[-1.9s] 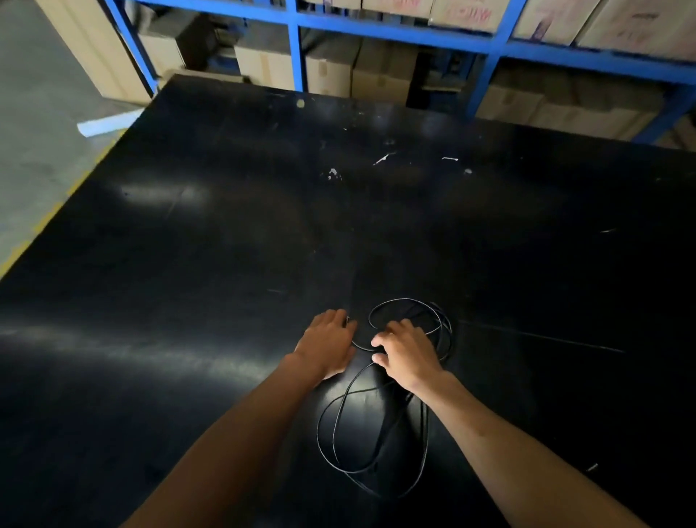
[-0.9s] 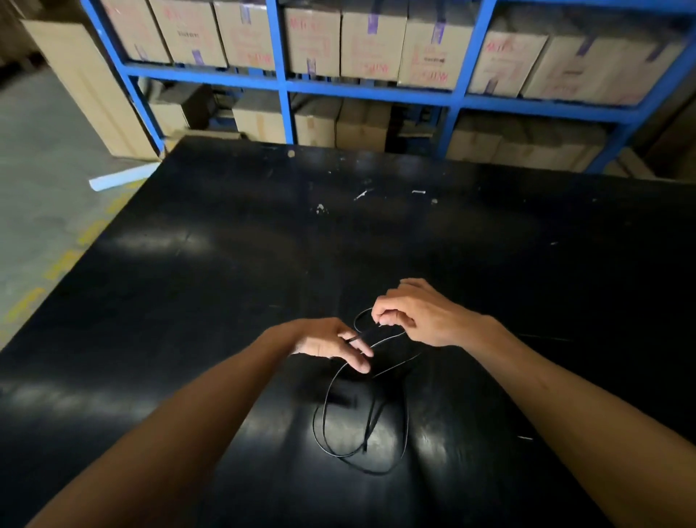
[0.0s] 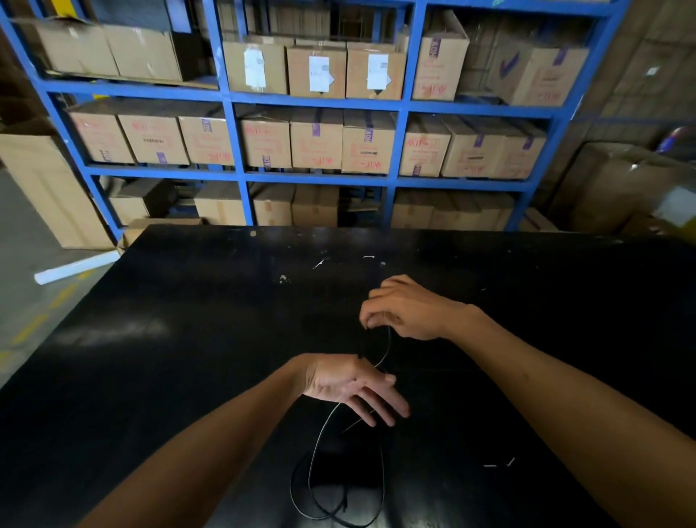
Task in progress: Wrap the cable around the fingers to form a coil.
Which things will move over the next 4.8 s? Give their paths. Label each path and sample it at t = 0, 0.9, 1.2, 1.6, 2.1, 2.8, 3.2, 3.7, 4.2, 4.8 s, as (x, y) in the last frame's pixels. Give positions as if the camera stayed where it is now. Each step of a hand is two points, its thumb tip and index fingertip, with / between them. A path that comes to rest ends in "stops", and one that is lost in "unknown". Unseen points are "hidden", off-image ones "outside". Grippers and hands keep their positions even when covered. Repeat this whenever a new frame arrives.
thin black cable: (346, 441) (298, 389) (302, 371) (346, 345) (351, 308) (315, 284) (328, 285) (335, 240) (295, 274) (344, 215)
left hand: (393, 377)/(398, 401) (338, 193)/(364, 198) (327, 171)/(351, 181) (261, 193)/(290, 193) (314, 280)/(342, 276) (264, 179)/(295, 172) (311, 256)/(335, 254) (307, 199)/(344, 188) (290, 231)/(315, 235) (320, 181)/(355, 167)
right hand: (372, 319)/(367, 328) (302, 318)/(336, 272) (287, 283)/(285, 300) (349, 291)/(350, 311) (380, 198)/(373, 188) (341, 311)/(326, 310) (376, 239)/(374, 239) (342, 275)/(328, 273) (368, 269)/(368, 276) (349, 271)/(333, 278)

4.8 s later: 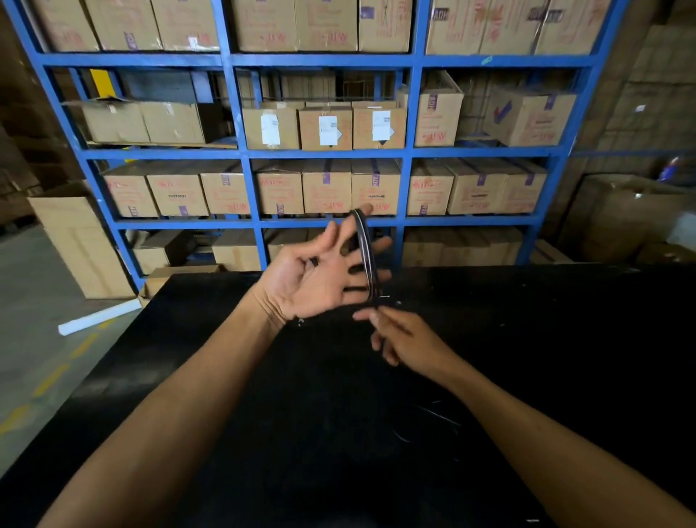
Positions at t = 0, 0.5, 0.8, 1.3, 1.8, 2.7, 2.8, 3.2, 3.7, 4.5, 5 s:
thin black cable: (368, 263) (316, 297) (377, 328) (318, 262) (374, 329) (326, 296) (348, 320) (359, 315) (287, 270) (345, 373) (328, 274)
left hand: (346, 236)/(375, 221) (309, 268)/(332, 275) (366, 309)/(395, 305) (295, 230)/(323, 218) (366, 310)/(391, 308) (326, 274)/(339, 285) (344, 301)/(354, 313) (348, 286)/(371, 295) (262, 250)/(267, 255) (342, 339)/(373, 342) (311, 246)/(340, 239)
right hand: (373, 315)/(358, 322) (410, 309)/(408, 314) (403, 242)/(401, 239) (371, 345)/(360, 351) (400, 240)/(398, 234) (396, 284)/(385, 283) (400, 249)/(388, 246) (399, 214)/(385, 211) (394, 376)/(393, 384) (402, 206)/(391, 198) (359, 344)/(358, 358)

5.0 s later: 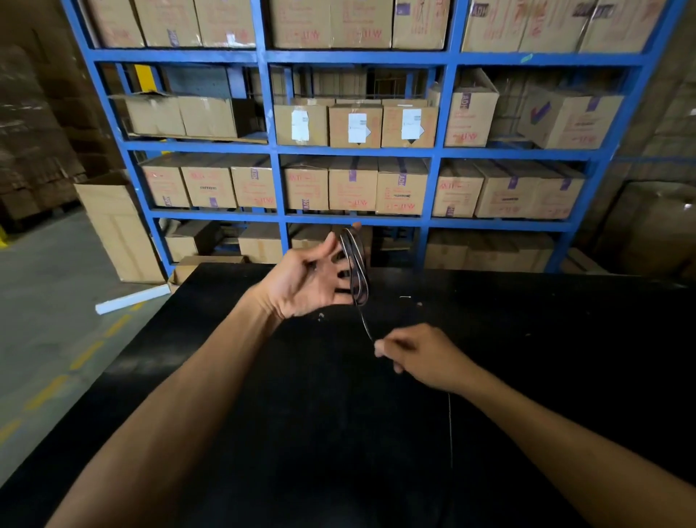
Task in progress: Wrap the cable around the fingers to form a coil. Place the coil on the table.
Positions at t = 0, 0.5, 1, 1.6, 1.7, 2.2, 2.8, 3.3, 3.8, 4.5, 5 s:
thin black cable: (355, 270) (391, 343) (357, 266) (395, 341) (390, 312) (358, 298) (401, 357) (393, 338) (368, 290) (361, 295) (365, 287)
left hand: (340, 241)/(368, 236) (390, 315)/(412, 324) (339, 244)/(367, 241) (386, 309)/(418, 306) (375, 281)/(412, 276) (349, 271)/(366, 284) (396, 336)/(422, 335) (388, 310)/(423, 308) (358, 264)/(398, 261) (341, 277)/(341, 294) (343, 272)/(342, 294)
right hand: (381, 342)/(379, 356) (432, 228)/(431, 240) (385, 331)/(377, 348) (400, 261)/(401, 266) (399, 272)/(393, 280) (384, 324)/(385, 343) (440, 256)/(411, 272) (429, 270)/(418, 273) (405, 326)/(401, 322) (387, 332)/(387, 320) (387, 304)/(388, 306)

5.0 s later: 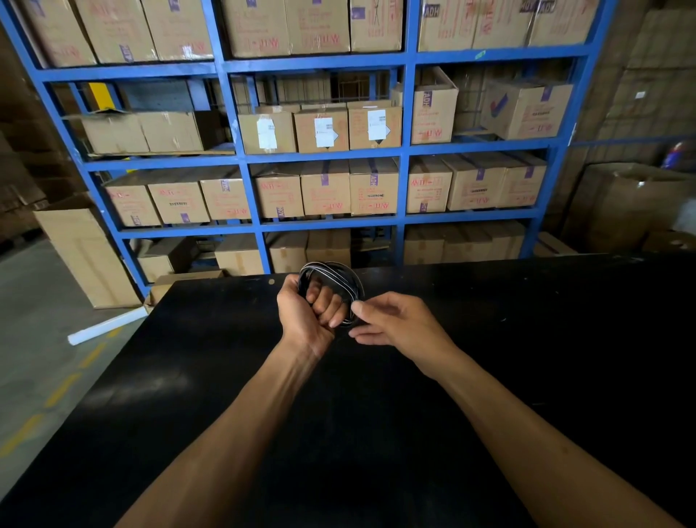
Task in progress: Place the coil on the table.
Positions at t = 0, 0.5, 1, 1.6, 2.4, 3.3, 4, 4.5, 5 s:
thin black cable: (331, 292) (344, 291) (363, 296) (351, 299) (366, 300) (383, 326) (391, 329) (408, 318) (430, 328)
left hand: (308, 279)/(308, 301) (322, 267)/(324, 301) (326, 267)/(345, 290) (330, 270)/(347, 282) (327, 320)/(341, 347) (373, 278)/(381, 297) (376, 287)/(387, 304) (390, 284)/(397, 293) (403, 311)/(421, 322)
right hand: (353, 306)/(355, 308) (368, 303)/(364, 290) (388, 305)/(374, 303) (371, 309)/(363, 312) (396, 299)/(385, 303) (410, 318)/(406, 327) (405, 310)/(400, 302) (439, 309)/(433, 299) (452, 307)/(447, 289)

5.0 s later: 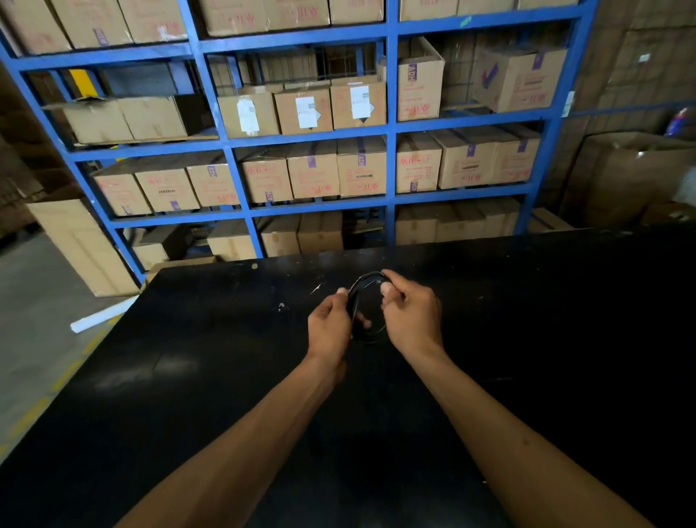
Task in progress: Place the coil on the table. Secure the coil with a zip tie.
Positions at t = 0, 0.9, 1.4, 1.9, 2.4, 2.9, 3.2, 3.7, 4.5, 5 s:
thin black cable: (369, 307) (385, 337) (430, 422) (420, 447) (425, 415) (447, 399) (454, 388) (461, 385) (441, 384) (434, 375)
black tie strap: (487, 475) (487, 475) (487, 475) (477, 461) (448, 415) (453, 378) (439, 355) (459, 353) (439, 351) (439, 335)
left hand: (341, 291)/(360, 301) (371, 314)/(377, 307) (416, 392)/(424, 391) (413, 419)/(416, 417) (413, 390)/(415, 385) (433, 377)/(439, 365) (441, 371)/(447, 358) (447, 366)/(449, 349) (423, 360)/(429, 350) (426, 351)/(433, 340)
right hand: (389, 286)/(387, 268) (398, 315)/(389, 311) (438, 401)/(434, 395) (482, 462)/(467, 441) (457, 421)/(456, 414) (446, 388)/(448, 392) (450, 374)/(446, 372) (458, 371)/(456, 365) (453, 341)/(445, 337) (455, 381)/(446, 355)

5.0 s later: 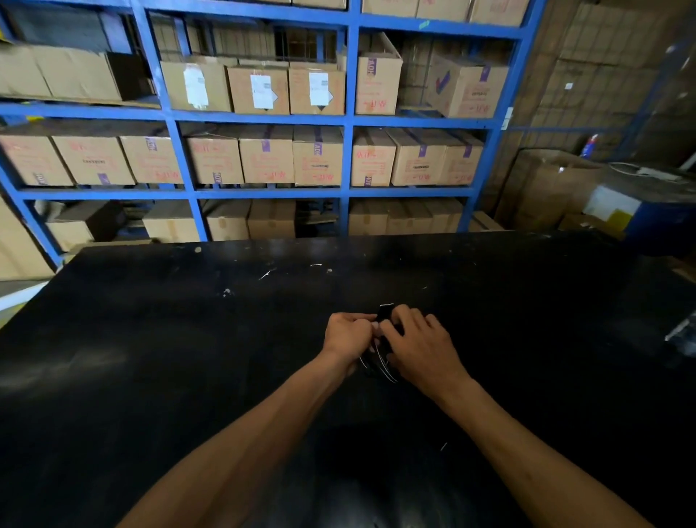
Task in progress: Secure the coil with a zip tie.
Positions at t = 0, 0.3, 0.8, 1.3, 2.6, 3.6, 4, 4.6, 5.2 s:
thin black cable: (380, 353) (383, 356) (389, 364) (382, 354) (355, 334) (378, 347) (370, 344) (377, 360) (418, 400)
black tie strap: (386, 314) (387, 316) (393, 321) (392, 320) (364, 334) (377, 319) (375, 317) (380, 334) (417, 373)
left hand: (373, 330)/(380, 320) (375, 333)/(386, 324) (382, 337)/(388, 329) (384, 330)/(385, 316) (346, 338)/(360, 341) (368, 332)/(376, 307) (363, 327)/(370, 307) (369, 335)/(374, 324) (408, 383)/(410, 376)
right hand: (399, 358)/(392, 334) (403, 343)/(401, 332) (401, 331)/(404, 326) (401, 316)/(392, 306) (374, 334)/(372, 326) (384, 325)/(382, 303) (387, 326)/(379, 299) (387, 334)/(379, 326) (424, 379)/(419, 369)

